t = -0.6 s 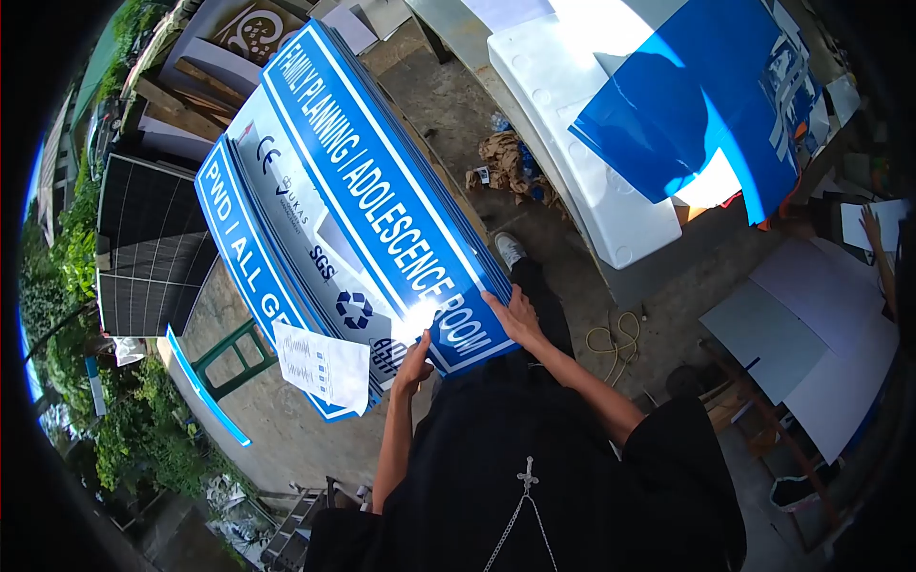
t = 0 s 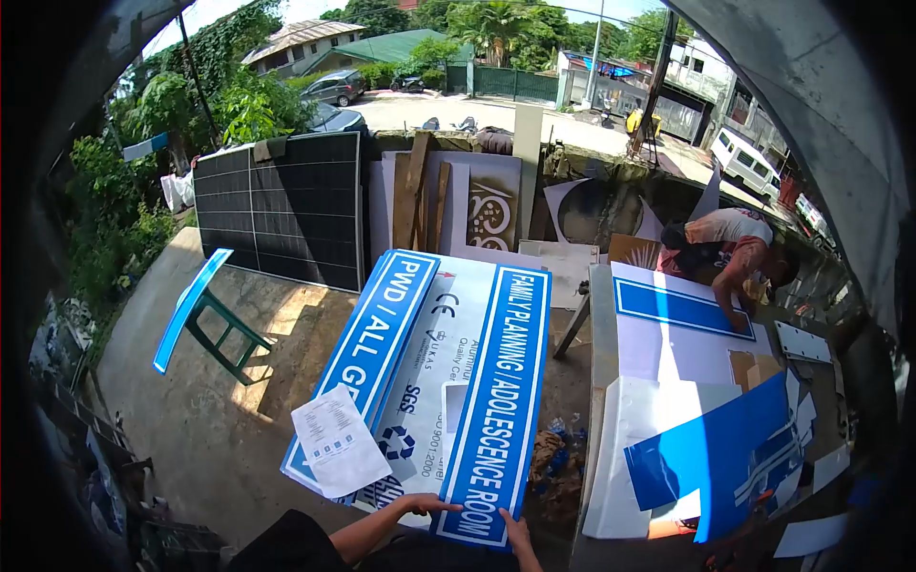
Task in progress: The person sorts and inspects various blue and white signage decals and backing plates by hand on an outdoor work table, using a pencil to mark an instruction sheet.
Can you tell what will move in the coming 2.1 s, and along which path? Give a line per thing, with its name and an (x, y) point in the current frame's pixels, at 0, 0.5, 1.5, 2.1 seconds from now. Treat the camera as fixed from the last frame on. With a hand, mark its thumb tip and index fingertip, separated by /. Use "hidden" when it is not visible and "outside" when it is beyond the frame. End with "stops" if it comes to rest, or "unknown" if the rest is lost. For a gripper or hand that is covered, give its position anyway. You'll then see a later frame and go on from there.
left hand: (460, 508)/(446, 504) (392, 473)/(380, 471) (308, 468)/(282, 462) (358, 478)/(343, 462)
right hand: (501, 510)/(515, 519) (497, 529)/(507, 522) outside outside

